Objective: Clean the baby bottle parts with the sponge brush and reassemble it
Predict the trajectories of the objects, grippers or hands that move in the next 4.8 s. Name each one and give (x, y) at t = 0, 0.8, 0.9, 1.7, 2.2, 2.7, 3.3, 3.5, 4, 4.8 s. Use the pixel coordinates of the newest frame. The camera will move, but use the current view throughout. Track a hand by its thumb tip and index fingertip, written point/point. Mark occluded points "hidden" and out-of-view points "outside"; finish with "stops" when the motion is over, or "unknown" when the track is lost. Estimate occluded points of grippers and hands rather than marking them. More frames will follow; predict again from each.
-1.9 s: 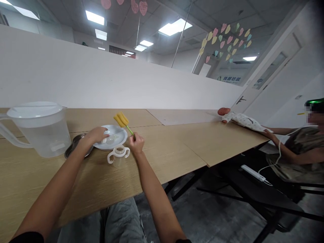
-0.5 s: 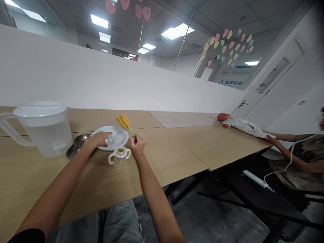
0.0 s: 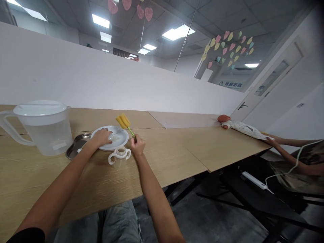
yellow sponge brush with green handle: (127, 126) (125, 128) (124, 128) (126, 133) (127, 126) stops
clear dome bottle cap: (111, 136) (116, 117) (118, 120) (119, 127) (94, 123) (90, 130) (85, 137) stops
clear silicone nipple: hidden hidden hidden hidden (117, 137) (117, 137) (117, 137) (117, 137) (116, 137) (115, 120)
left hand: (112, 141)/(113, 133) (111, 111)/(116, 117) (115, 114)/(117, 120) (122, 128)/(117, 126) (97, 124)/(93, 119) unknown

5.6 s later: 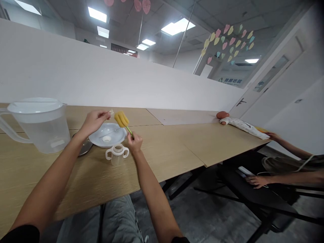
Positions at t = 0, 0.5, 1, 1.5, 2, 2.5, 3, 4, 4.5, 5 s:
yellow sponge brush with green handle: (125, 124) (125, 124) (125, 124) (125, 124) (124, 125) (124, 130) (125, 125) (125, 125) (126, 125) (130, 119)
clear silicone nipple: (111, 114) (97, 131) (84, 146) (84, 146) (84, 146) (84, 146) (84, 146) hidden hidden hidden
white screw collar ring: (107, 138) (107, 138) (107, 138) (108, 129) (109, 118) (119, 122) (92, 122) (87, 136) (84, 145) (84, 145)
clear baby bottle with white handles: (117, 153) (117, 153) (117, 153) (117, 153) (117, 153) (117, 153) (117, 153) (117, 153) (119, 155) (123, 134)

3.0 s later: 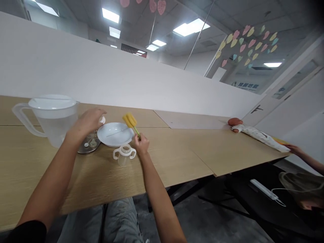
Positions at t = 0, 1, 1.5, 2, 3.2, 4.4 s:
yellow sponge brush with green handle: (133, 125) (133, 125) (134, 125) (138, 119) (150, 118) (121, 126)
white screw collar ring: (102, 120) (97, 134) (94, 142) stops
clear baby bottle with white handles: (125, 153) (125, 153) (126, 155) (133, 134) (129, 121) (110, 116)
right hand: (136, 134)/(136, 139) (136, 135)/(137, 140) (137, 134)/(137, 139) (137, 132)/(135, 135) (146, 128)/(144, 130) (129, 135)/(127, 133)

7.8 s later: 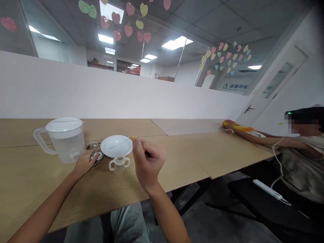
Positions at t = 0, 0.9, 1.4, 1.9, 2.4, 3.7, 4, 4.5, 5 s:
thin wire cleaning brush: (119, 144) (119, 144) (119, 144) (121, 142) (124, 143) (139, 116) (137, 122) stops
right hand: (136, 139)/(148, 162) (138, 138)/(141, 146) (136, 140)/(140, 147) (132, 135)/(133, 139) (130, 136)/(133, 137) (149, 112)/(144, 125) (138, 118)/(135, 128) stops

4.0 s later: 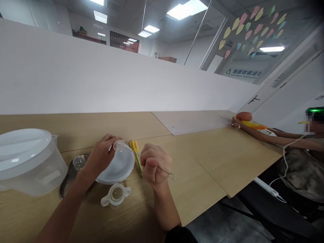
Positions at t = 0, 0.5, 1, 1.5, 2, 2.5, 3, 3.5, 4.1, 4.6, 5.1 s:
clear silicone nipple: (119, 146) (114, 146) (116, 144) (116, 145) (116, 145) (124, 149) (120, 149) (127, 150) (118, 153) (112, 155) (117, 159)
thin wire cleaning brush: (147, 161) (141, 159) (145, 162) (145, 162) (141, 160) (138, 157) (136, 153) (134, 150) (181, 149) (141, 141) (122, 149)
left hand: (116, 144)/(122, 141) (112, 141)/(118, 138) (112, 143)/(119, 142) (113, 144)/(118, 145) (113, 145)/(119, 145) (120, 151)/(125, 153) (119, 149)/(121, 155) (124, 153)/(125, 155) (114, 151)/(116, 155) (108, 157)/(110, 159) (113, 161)/(112, 167)
right hand: (151, 161)/(142, 168) (143, 156)/(136, 164) (150, 160)/(139, 167) (150, 162)/(140, 169) (143, 158)/(138, 167) (127, 141)/(125, 152) (124, 143)/(122, 154) (147, 136)/(140, 154) (247, 142)/(210, 157) (146, 124)/(144, 138) (126, 143)/(124, 146)

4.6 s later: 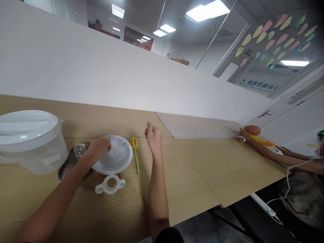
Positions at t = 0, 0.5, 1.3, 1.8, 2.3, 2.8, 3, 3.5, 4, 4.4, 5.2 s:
clear silicone nipple: (112, 146) (116, 151) (121, 170) (122, 171) (121, 175) (123, 170) (125, 168) (125, 169) (116, 179) (109, 186) (109, 186)
white screw collar ring: (82, 167) (82, 167) (82, 167) (82, 167) (82, 167) (82, 167) (80, 170) (79, 166) (92, 155) (103, 149) (98, 165)
thin wire cleaning brush: (142, 137) (121, 143) hidden hidden (107, 159) (107, 159) (107, 159) (107, 159) (107, 159) hidden hidden
left hand: (107, 148)/(109, 151) (112, 153)/(110, 158) (117, 174)/(112, 181) (117, 176)/(117, 186) unknown
right hand: (149, 121)/(145, 135) (126, 138)/(124, 140) (106, 182)/(105, 158) (116, 176)/(110, 153) (114, 180)/(109, 160) (116, 174)/(113, 158) (117, 171)/(114, 156) (118, 171)/(114, 157) (106, 178)/(107, 164) (102, 173)/(112, 160) (95, 167)/(101, 147)

